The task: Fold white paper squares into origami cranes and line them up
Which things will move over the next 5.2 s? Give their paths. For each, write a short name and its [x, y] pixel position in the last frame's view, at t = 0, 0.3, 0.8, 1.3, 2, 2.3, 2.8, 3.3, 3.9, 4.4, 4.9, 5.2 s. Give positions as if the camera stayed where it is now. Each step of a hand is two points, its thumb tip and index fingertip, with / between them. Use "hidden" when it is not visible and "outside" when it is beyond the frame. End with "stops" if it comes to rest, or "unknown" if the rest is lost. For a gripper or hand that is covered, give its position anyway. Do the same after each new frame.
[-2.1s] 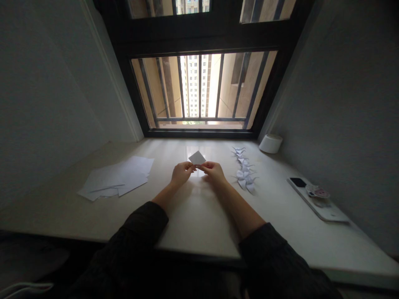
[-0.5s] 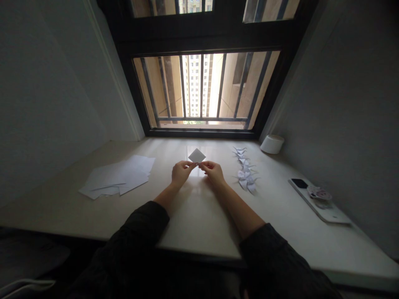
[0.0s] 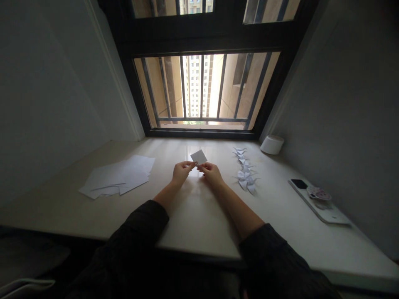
left hand: [197, 163]/[196, 165] [197, 163]/[196, 167] [178, 151]/[178, 153] [194, 161]/[194, 165] [198, 164]/[197, 166] [197, 163]/[197, 166] [195, 161]/[194, 165] [196, 161]/[196, 161] [197, 162]/[197, 160] stops
right hand: [198, 166]/[198, 169] [196, 168]/[197, 169] [194, 172]/[195, 173] [195, 170]/[196, 171] [201, 163]/[201, 165] [204, 161]/[204, 161] [196, 170]/[198, 161] [201, 163]/[201, 165] [201, 162]/[201, 159] stops

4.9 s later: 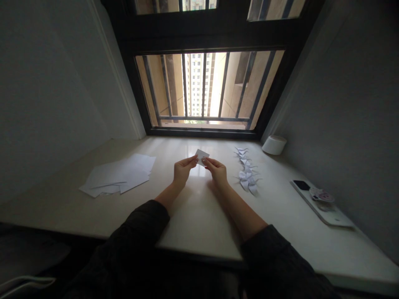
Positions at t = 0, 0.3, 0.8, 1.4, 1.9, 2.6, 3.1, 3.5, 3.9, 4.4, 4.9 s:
folded white origami paper: [203, 157] [203, 157] [204, 157] [203, 157] [202, 158] [203, 159] [203, 160] [205, 166] [198, 166] [197, 166] [201, 165]
left hand: [198, 160]/[196, 155] [199, 161]/[197, 156] [199, 161]/[197, 156] [203, 165]/[197, 152] [201, 164]/[199, 159] [202, 164]/[199, 159] [200, 164]/[199, 161] [202, 166]/[201, 163] [198, 163]/[197, 165] [197, 162]/[195, 158] [202, 170]/[201, 159]
right hand: [204, 160]/[204, 159] [205, 160]/[205, 159] [205, 160]/[207, 161] [206, 160]/[208, 160] [205, 160]/[208, 160] [203, 164]/[210, 159] [206, 161]/[210, 158] [207, 161]/[205, 159] [201, 164]/[202, 158] [198, 171]/[198, 163] [204, 169]/[202, 160]

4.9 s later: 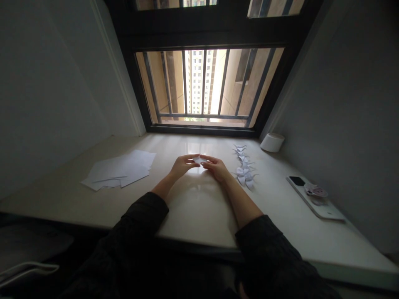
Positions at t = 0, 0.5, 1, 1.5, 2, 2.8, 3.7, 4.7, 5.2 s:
folded white origami paper: [199, 160] [199, 160] [198, 160] [196, 155] [196, 154] [195, 154] [195, 153] [197, 156] [195, 156]
left hand: [201, 165]/[200, 155] [199, 163]/[199, 155] [199, 163]/[199, 155] [195, 156]/[195, 156] [195, 156]/[193, 156] [193, 155]/[192, 156] [197, 158]/[191, 156] [197, 157]/[192, 152] [194, 155]/[190, 152]

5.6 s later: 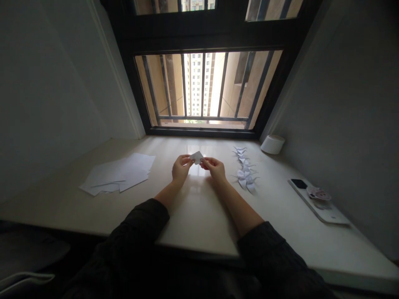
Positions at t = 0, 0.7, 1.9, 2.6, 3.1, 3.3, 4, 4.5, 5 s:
right hand: [202, 160]/[202, 159] [201, 163]/[202, 159] [201, 161]/[203, 159] [200, 162]/[202, 159] [200, 163]/[203, 159] [201, 162]/[203, 159] [201, 163]/[205, 159] [198, 164]/[200, 161] [197, 167]/[196, 165]

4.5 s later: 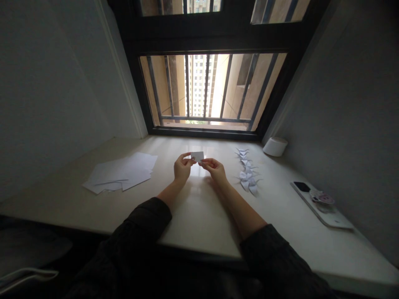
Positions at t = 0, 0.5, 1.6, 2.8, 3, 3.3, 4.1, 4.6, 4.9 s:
folded white origami paper: [198, 157] [198, 166] [205, 159] [204, 158] [205, 158] [204, 158] [204, 157] [203, 159] [202, 160]
left hand: [195, 158]/[192, 154] [197, 163]/[197, 156] [200, 162]/[199, 158] [199, 161]/[198, 157] [200, 162]/[198, 157] [199, 161]/[198, 157] [199, 161]/[198, 157] [201, 162]/[199, 158] [201, 163]/[198, 161]

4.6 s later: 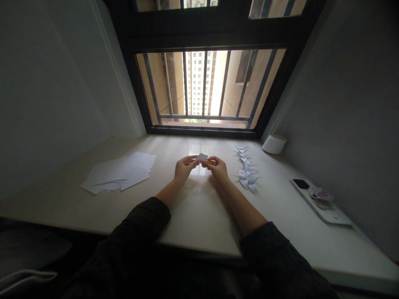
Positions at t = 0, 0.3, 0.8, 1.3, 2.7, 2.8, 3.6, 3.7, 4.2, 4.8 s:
left hand: [200, 161]/[198, 157] [200, 162]/[197, 159] [202, 165]/[200, 162] [201, 166]/[200, 162] [203, 165]/[202, 167] [202, 164]/[202, 167] [197, 156]/[195, 162] stops
right hand: [203, 161]/[208, 161] [200, 163]/[207, 163] [203, 162]/[207, 158] [203, 161]/[203, 158] [204, 161]/[204, 163] [203, 162]/[203, 163] [197, 162]/[200, 157] [197, 163]/[201, 153] [203, 163]/[198, 158] [202, 160]/[201, 161]

